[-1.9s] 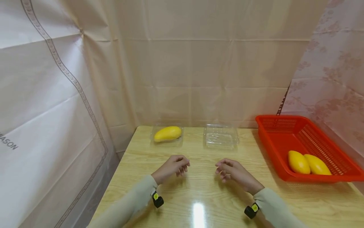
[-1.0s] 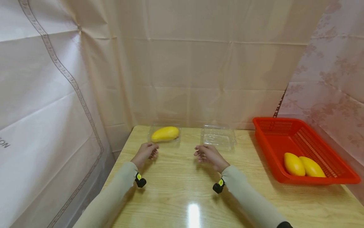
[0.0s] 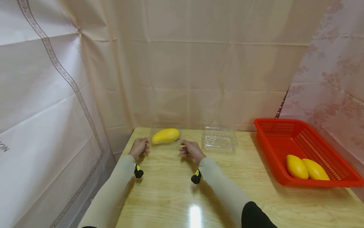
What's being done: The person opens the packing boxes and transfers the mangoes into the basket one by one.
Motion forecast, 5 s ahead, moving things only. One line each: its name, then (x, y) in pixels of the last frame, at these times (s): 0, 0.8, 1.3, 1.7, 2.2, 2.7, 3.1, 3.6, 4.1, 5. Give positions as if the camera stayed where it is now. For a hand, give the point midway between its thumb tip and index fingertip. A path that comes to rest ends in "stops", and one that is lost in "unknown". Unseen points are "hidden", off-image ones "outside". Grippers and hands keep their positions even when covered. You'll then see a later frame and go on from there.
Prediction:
clear plastic clamshell box: (166, 138) (165, 137) (165, 138) (167, 139) (169, 141) (175, 147) (178, 152) (183, 160) (190, 167) (195, 173)
yellow mango: (166, 136) (166, 135) (165, 137) (167, 137) (169, 141) (175, 147) (178, 152) (183, 160) (189, 166) (195, 172)
left hand: (149, 140) (150, 139) (149, 141) (151, 143) (153, 147) (158, 156) (161, 162) (165, 171) (171, 177) (176, 184)
right hand: (181, 143) (179, 141) (177, 144) (180, 145) (185, 150) (192, 156) (197, 164) (203, 173) (211, 180) (217, 187)

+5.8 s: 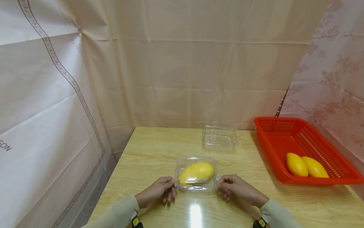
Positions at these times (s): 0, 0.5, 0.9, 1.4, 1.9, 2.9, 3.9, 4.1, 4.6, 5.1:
right hand: (219, 187) (221, 190) (201, 193) (187, 192) (190, 190) (195, 187) (209, 185) (209, 186) (210, 180) (212, 174)

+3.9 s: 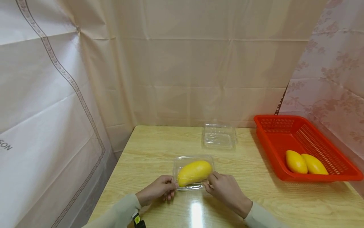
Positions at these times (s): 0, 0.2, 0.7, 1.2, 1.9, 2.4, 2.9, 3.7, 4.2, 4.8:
right hand: (208, 183) (209, 184) (210, 178) (212, 172) (216, 158) (217, 153) (216, 150) (214, 152) (212, 152) (210, 153)

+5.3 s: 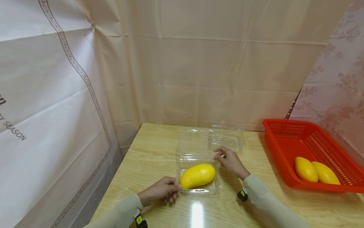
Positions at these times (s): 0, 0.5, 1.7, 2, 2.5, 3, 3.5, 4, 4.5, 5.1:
right hand: (215, 154) (214, 156) (215, 159) (215, 161) (217, 160) (210, 163) (203, 174) (201, 175) (199, 176) (200, 178)

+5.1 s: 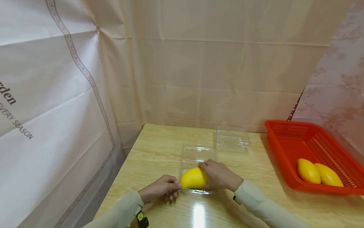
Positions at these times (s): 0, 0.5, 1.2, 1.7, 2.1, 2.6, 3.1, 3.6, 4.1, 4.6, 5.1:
yellow mango: (198, 178) (197, 178) (197, 172) (199, 170) (200, 169) (202, 166) (207, 163) (209, 161) (213, 160) (219, 159) (224, 156)
right hand: (201, 178) (200, 177) (201, 173) (204, 171) (205, 170) (207, 167) (211, 165) (214, 163) (218, 161) (223, 160) (228, 158)

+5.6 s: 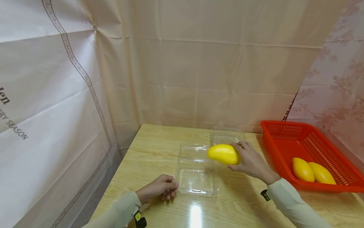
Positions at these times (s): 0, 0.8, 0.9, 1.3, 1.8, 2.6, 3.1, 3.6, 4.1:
yellow mango: (225, 154) (231, 152) (232, 152) (236, 150) (240, 149) (249, 145) (254, 144) (260, 142) (264, 141)
right hand: (229, 156) (236, 154) (237, 153) (242, 152) (244, 151) (254, 148) (259, 147) (264, 146) (267, 145)

